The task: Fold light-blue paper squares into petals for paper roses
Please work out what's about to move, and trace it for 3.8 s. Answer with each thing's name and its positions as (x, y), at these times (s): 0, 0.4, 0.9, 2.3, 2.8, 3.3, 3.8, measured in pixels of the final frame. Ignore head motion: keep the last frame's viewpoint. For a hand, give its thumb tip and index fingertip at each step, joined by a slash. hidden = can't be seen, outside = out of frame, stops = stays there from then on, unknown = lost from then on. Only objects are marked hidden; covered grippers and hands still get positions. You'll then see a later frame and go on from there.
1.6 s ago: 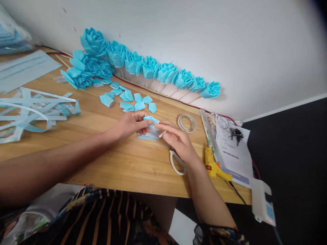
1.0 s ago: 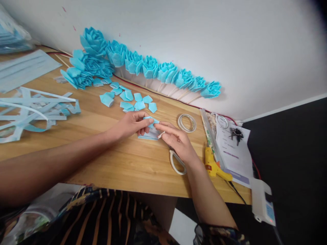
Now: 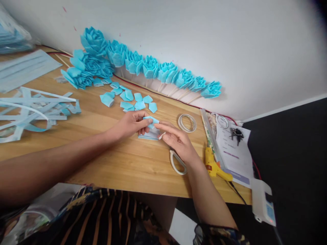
small white tape strip: (161, 136) (161, 136) (165, 133) (153, 140) (152, 141) (155, 138) (156, 139)
right hand: (162, 136)/(154, 126) (161, 137)/(154, 126) (164, 132)/(157, 125) (156, 141)/(150, 132) (154, 141)/(148, 127) (157, 138)/(150, 128) (158, 138)/(151, 127)

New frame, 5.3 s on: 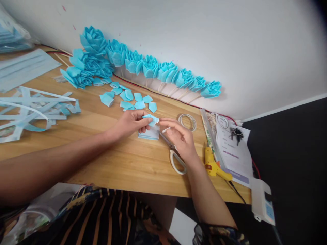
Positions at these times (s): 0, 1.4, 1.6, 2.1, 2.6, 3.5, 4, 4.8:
small white tape strip: (166, 130) (156, 137) (152, 140) (154, 139) (156, 139) (159, 136) (159, 136) (165, 129)
right hand: (166, 130)/(160, 125) (159, 138)/(152, 131) (156, 141)/(147, 132) (156, 139)/(149, 128) (158, 139)/(149, 129) (159, 136)/(152, 127) (159, 136)/(153, 125) (166, 129)/(161, 123)

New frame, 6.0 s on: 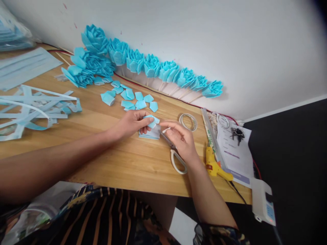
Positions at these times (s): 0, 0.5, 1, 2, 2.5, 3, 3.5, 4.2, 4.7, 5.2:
small white tape strip: (166, 130) (159, 135) (159, 135) (162, 133) (163, 133) (162, 134) (167, 125) hidden hidden hidden
left hand: (154, 119)/(150, 126) (155, 119)/(151, 125) (155, 119)/(151, 124) (156, 118)/(151, 125) (156, 123)/(151, 125) (156, 121)/(151, 125) (154, 122)/(150, 125) (156, 127)/(151, 130) stops
right hand: (166, 130)/(159, 126) (160, 135)/(152, 126) (160, 135)/(153, 126) (162, 133)/(155, 124) (163, 133)/(157, 122) (162, 134)/(155, 124) (168, 125)/(164, 123) (163, 128)/(159, 128) (160, 129)/(155, 129) (158, 131)/(152, 127)

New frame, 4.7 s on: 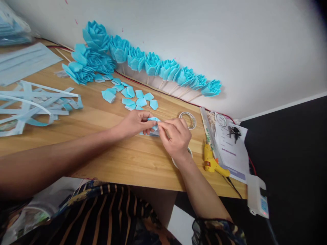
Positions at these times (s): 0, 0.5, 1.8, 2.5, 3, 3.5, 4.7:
light-blue folded paper petal: (154, 122) (153, 122) (158, 125) (160, 123) (155, 115) (154, 115) (156, 123)
left hand: (157, 123)/(154, 127) (157, 123)/(153, 127) (158, 121)/(160, 113) (161, 127)/(159, 129) (157, 117)/(150, 124) (157, 116)/(149, 125) (159, 123)/(151, 130)
right hand: (161, 126)/(156, 126) (159, 128)/(153, 124) (162, 126)/(163, 111) (163, 126)/(163, 112) (173, 126)/(169, 124) (164, 132)/(161, 133) (165, 125)/(160, 122)

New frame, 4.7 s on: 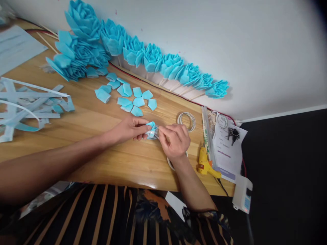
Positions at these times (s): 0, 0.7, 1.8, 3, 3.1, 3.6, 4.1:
left hand: (155, 129)/(147, 136) (155, 129)/(148, 135) (155, 129)/(148, 135) (156, 134)/(151, 136) (155, 136)/(150, 137) stops
right hand: (161, 131)/(156, 129) (159, 131)/(153, 129) (154, 133)/(154, 119) (160, 128)/(159, 119) stops

